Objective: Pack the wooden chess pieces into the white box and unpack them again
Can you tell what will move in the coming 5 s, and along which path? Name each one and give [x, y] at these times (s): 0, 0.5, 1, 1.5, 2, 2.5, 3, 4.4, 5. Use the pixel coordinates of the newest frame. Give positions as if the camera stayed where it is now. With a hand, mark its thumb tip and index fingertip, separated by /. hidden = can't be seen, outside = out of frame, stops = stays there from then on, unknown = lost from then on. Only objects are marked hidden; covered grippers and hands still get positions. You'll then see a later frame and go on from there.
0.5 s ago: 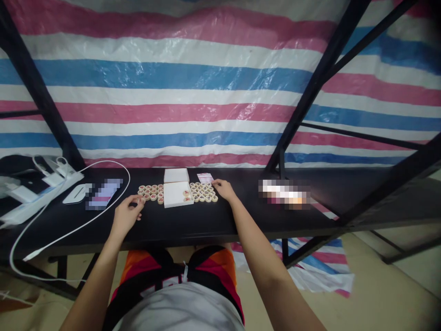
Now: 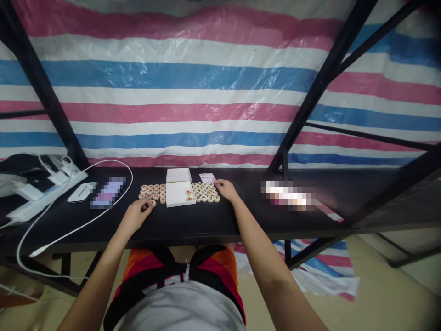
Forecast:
round wooden chess piece, red character: [188, 193] [188, 193] [190, 192] [147, 205] [150, 204] stops
left hand: [153, 206]/[154, 205] [157, 205]/[160, 201] [190, 193]/[190, 191] [150, 208]/[152, 205] [151, 209]/[151, 204] [150, 208]/[151, 204] [150, 208]/[151, 207] [143, 210]/[149, 205] [180, 203]/[189, 208]

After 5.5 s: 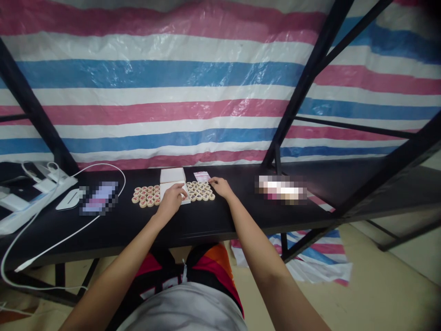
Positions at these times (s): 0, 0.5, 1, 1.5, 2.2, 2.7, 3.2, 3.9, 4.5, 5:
round wooden chess piece, red character: [184, 197] [185, 195] [184, 196] [185, 192] [131, 207] stops
left hand: [177, 195]/[187, 197] [179, 191]/[187, 194] [182, 195]/[188, 196] [186, 195]/[187, 195] [132, 205]/[131, 208] [131, 208]/[134, 204] [169, 216]/[173, 220] [177, 219]/[175, 236] [177, 219]/[171, 240] [177, 218]/[169, 239]
right hand: [212, 183]/[207, 182] [212, 183]/[207, 182] [212, 183]/[208, 182] [212, 183]/[207, 182] [210, 178]/[207, 182] [216, 178]/[212, 176] [182, 205]/[177, 204] [178, 207]/[177, 216] [180, 211]/[181, 220] [182, 208]/[181, 216]

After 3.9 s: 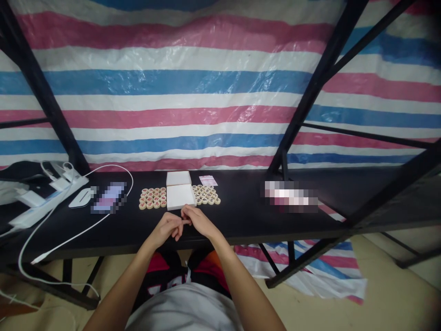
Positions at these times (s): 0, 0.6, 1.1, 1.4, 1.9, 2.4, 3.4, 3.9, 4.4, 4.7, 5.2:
round wooden chess piece, black character: [218, 200] [218, 200] [218, 200] [218, 200] [218, 200] [218, 200] [216, 199] [220, 198] [184, 183] [188, 186] [188, 189]
left hand: [183, 220]/[181, 237] [184, 221]/[177, 241] [184, 220]/[176, 240] [185, 218]/[176, 240] [185, 220]/[177, 241] [185, 219]/[177, 240] [183, 215]/[186, 219] [181, 218]/[186, 212] [181, 218]/[184, 204] stops
right hand: [185, 209]/[184, 218] [186, 213]/[187, 222] [188, 211]/[188, 218] [189, 210]/[189, 217] [188, 211]/[188, 220] [188, 212]/[188, 220] [214, 204]/[212, 196] [223, 201]/[220, 201] [186, 189]/[184, 187] [190, 189]/[188, 189] [217, 196]/[214, 191]

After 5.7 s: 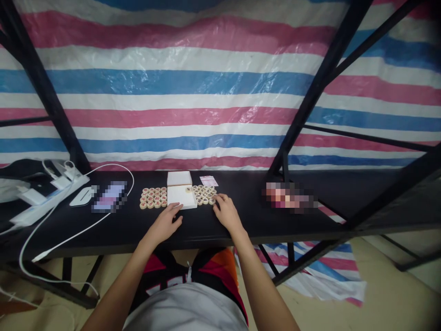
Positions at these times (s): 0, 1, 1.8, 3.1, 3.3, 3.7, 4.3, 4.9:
round wooden chess piece, black character: [212, 201] [208, 199] [190, 193] stops
right hand: [216, 205]/[212, 198] [208, 202]/[206, 200] [192, 194]/[190, 193] [220, 205]/[218, 202] stops

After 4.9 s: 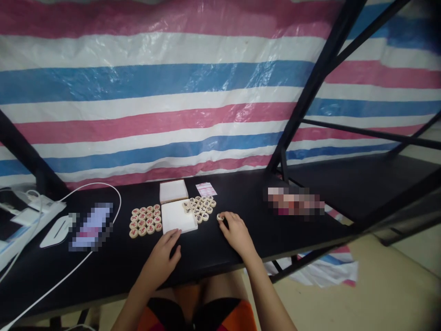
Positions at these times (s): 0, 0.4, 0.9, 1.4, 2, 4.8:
round wooden chess piece, black character: [220, 217] [213, 220] [186, 219] [186, 221] hidden hidden
left hand: [178, 246]/[183, 230] [178, 246]/[183, 232] [176, 247]/[182, 231] [177, 246]/[183, 232] [178, 218]/[180, 210] [182, 238]/[185, 229]
right hand: [222, 221]/[220, 219] [214, 224]/[211, 222] [188, 221]/[188, 223] [191, 223]/[189, 218] [206, 231]/[199, 223] [189, 232]/[188, 227]

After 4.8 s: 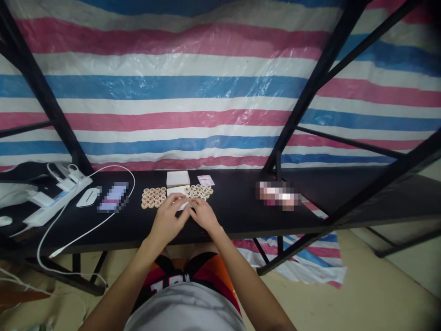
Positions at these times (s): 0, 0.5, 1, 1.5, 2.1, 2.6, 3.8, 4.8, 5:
round wooden chess piece, black character: hidden hidden [204, 201] [192, 203] [191, 204] [191, 203] [192, 200] [189, 201] hidden
left hand: [183, 205]/[186, 200] [182, 212]/[187, 206] [182, 212]/[187, 207] [182, 212]/[186, 207] [182, 202]/[186, 198] [186, 190]/[186, 194] [191, 190]/[191, 193] [180, 214]/[184, 207] [180, 214]/[185, 208]
right hand: [189, 207]/[189, 205] [197, 204]/[193, 201] [206, 205]/[204, 203] [193, 206]/[190, 204] [192, 208]/[189, 205] [193, 207]/[189, 204] [196, 207]/[192, 199] [191, 204]/[187, 203] [186, 206]/[184, 206]

